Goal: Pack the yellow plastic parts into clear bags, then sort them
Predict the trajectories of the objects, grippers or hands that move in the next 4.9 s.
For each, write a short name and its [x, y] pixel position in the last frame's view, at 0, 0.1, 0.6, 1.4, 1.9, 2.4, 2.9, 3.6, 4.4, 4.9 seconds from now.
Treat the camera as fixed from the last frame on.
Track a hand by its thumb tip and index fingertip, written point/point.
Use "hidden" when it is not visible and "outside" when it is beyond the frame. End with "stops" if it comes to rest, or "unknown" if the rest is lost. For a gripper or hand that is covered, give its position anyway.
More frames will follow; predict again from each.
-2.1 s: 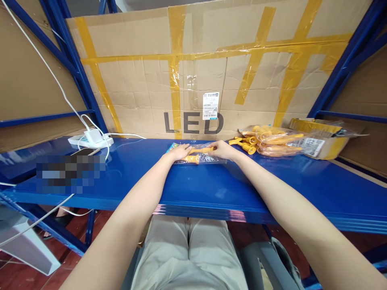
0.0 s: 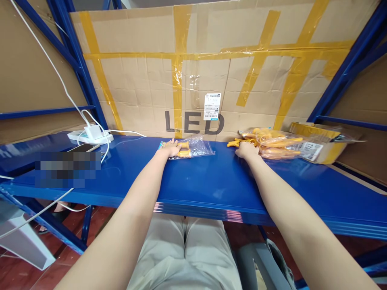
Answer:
clear plastic bag with colorful header: [187, 148] [186, 148] [178, 148] [178, 149] [178, 150] [183, 151] [189, 155] stops
yellow plastic part: [184, 153] [182, 154] [172, 154] [172, 155] [172, 155] [175, 157] [182, 161] stops
yellow plastic part: [183, 145] [181, 145] [173, 145] [174, 146] [174, 146] [179, 147] [188, 150] [188, 151] hidden hidden
yellow plastic part: hidden hidden [226, 152] [220, 152] [218, 147] [202, 154] [205, 152] [204, 153] [194, 149] [192, 150]
left hand: [181, 143]/[178, 140] [180, 143]/[176, 140] [171, 143]/[168, 140] [172, 144]/[169, 142] [172, 144]/[169, 142] [177, 145]/[176, 144] [185, 147]/[185, 147] [185, 146]/[186, 147] [184, 144]/[184, 142] [184, 144]/[183, 141]
right hand: [237, 151]/[236, 147] [236, 151]/[236, 148] [225, 148]/[222, 146] [225, 154]/[220, 149] [222, 151]/[220, 149] [205, 158]/[203, 158] [209, 156]/[208, 154] [207, 155]/[207, 156] [203, 151]/[201, 148] [201, 156]/[197, 148]

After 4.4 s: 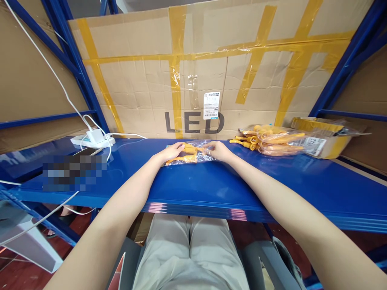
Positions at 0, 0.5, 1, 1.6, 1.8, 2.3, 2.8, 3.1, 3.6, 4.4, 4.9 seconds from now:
left hand: [184, 144]/[185, 143] [185, 144]/[184, 141] [186, 145]/[186, 141] [181, 150]/[184, 144] [183, 150]/[182, 147] [180, 151]/[177, 153] [179, 150]/[176, 153] [181, 147]/[181, 149] [189, 149]/[189, 145] [189, 149]/[188, 145] [184, 147]/[183, 143]
right hand: [204, 150]/[202, 148] [203, 155]/[198, 148] [200, 151]/[199, 143] [201, 155]/[201, 152] [201, 155]/[202, 152] [201, 154]/[201, 150] [200, 154]/[200, 149] [201, 155]/[200, 148] [200, 155]/[198, 152] [200, 154]/[197, 152] [218, 140]/[214, 138]

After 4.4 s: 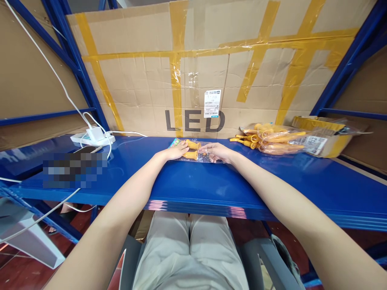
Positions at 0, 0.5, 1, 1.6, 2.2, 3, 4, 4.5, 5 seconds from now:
clear plastic bag with colorful header: [193, 151] [193, 148] [187, 147] [187, 147] [186, 147] [187, 147] [187, 147] stops
yellow plastic part: [189, 155] [186, 153] [181, 152] [180, 152] [180, 152] [180, 152] [180, 152] hidden hidden
yellow plastic part: hidden hidden hidden hidden hidden [230, 149] [207, 147] [202, 147] [195, 150]
left hand: [190, 148]/[188, 143] [184, 145]/[183, 142] [179, 144]/[177, 142] [179, 144]/[177, 142] [179, 144]/[177, 141] [179, 145]/[178, 142] [180, 145]/[178, 142] [184, 145]/[181, 141] [185, 142]/[184, 139]
right hand: [201, 152]/[198, 151] [218, 138]/[215, 137] [233, 147]/[234, 145] [239, 145]/[240, 140] [237, 145]/[237, 140] [227, 144]/[225, 147] [214, 148]/[212, 148] [206, 150]/[205, 149] [202, 151]/[199, 147]

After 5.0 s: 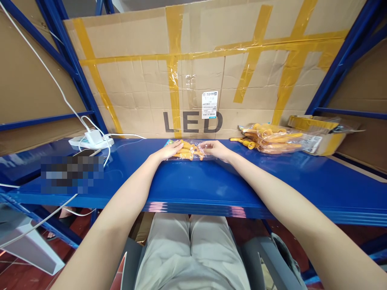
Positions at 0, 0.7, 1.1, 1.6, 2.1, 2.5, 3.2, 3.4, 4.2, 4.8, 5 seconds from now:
yellow plastic part: [244, 143] [244, 143] [244, 143] [244, 143] [244, 143] [242, 141] [231, 145] [222, 148] [221, 143] [207, 147] [203, 148]
right hand: [201, 152]/[198, 148] [200, 155]/[198, 154] [199, 157]/[196, 152] [201, 157]/[196, 151] [203, 150]/[199, 150] [237, 139]/[237, 133] [228, 142]/[230, 143] [222, 145]/[219, 147] [225, 147]/[218, 144] [212, 150]/[202, 145] [208, 152]/[200, 149]

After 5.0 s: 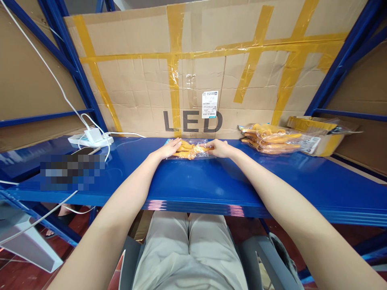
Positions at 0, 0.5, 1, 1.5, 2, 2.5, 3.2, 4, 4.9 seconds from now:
clear plastic bag with colorful header: [190, 149] [190, 149] [191, 150] [191, 151] [191, 151] [191, 153] [188, 152] [189, 151] [198, 153]
yellow plastic part: [202, 147] [200, 147] [198, 147] [193, 148] hidden hidden hidden hidden hidden
left hand: [183, 141]/[183, 139] [183, 140]/[181, 138] [186, 139]/[187, 141] [184, 136]/[183, 134] [192, 146]/[192, 144] [195, 142]/[195, 143] [179, 139]/[178, 137] unknown
right hand: [207, 152]/[199, 149] [204, 151]/[200, 146] [204, 151]/[203, 149] [201, 151]/[197, 148] [198, 157]/[197, 150] [194, 151]/[193, 149] [194, 151]/[197, 150] [199, 146]/[197, 145] [218, 140]/[219, 143]

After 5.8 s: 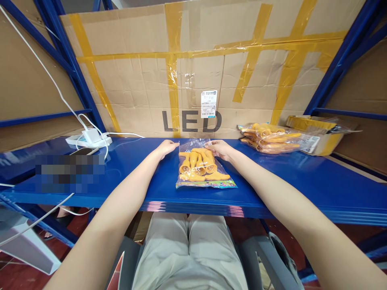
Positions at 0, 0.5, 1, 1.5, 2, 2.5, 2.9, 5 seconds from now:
clear plastic bag with colorful header: [201, 164] [201, 165] [199, 162] [199, 164] [193, 164] [192, 167] [192, 167] [281, 124]
left hand: [181, 143]/[178, 148] [184, 144]/[179, 149] [184, 148]/[180, 146] [183, 148]/[184, 146] [173, 148]/[178, 150] [179, 143]/[184, 146] [179, 142]/[184, 145] [167, 137]/[173, 137]
right hand: [201, 148]/[206, 145] [207, 146]/[208, 145] [209, 145]/[210, 144] [213, 149]/[212, 145] [209, 148]/[210, 151] [203, 149]/[205, 151] [201, 149]/[197, 155] [268, 120]/[293, 123]

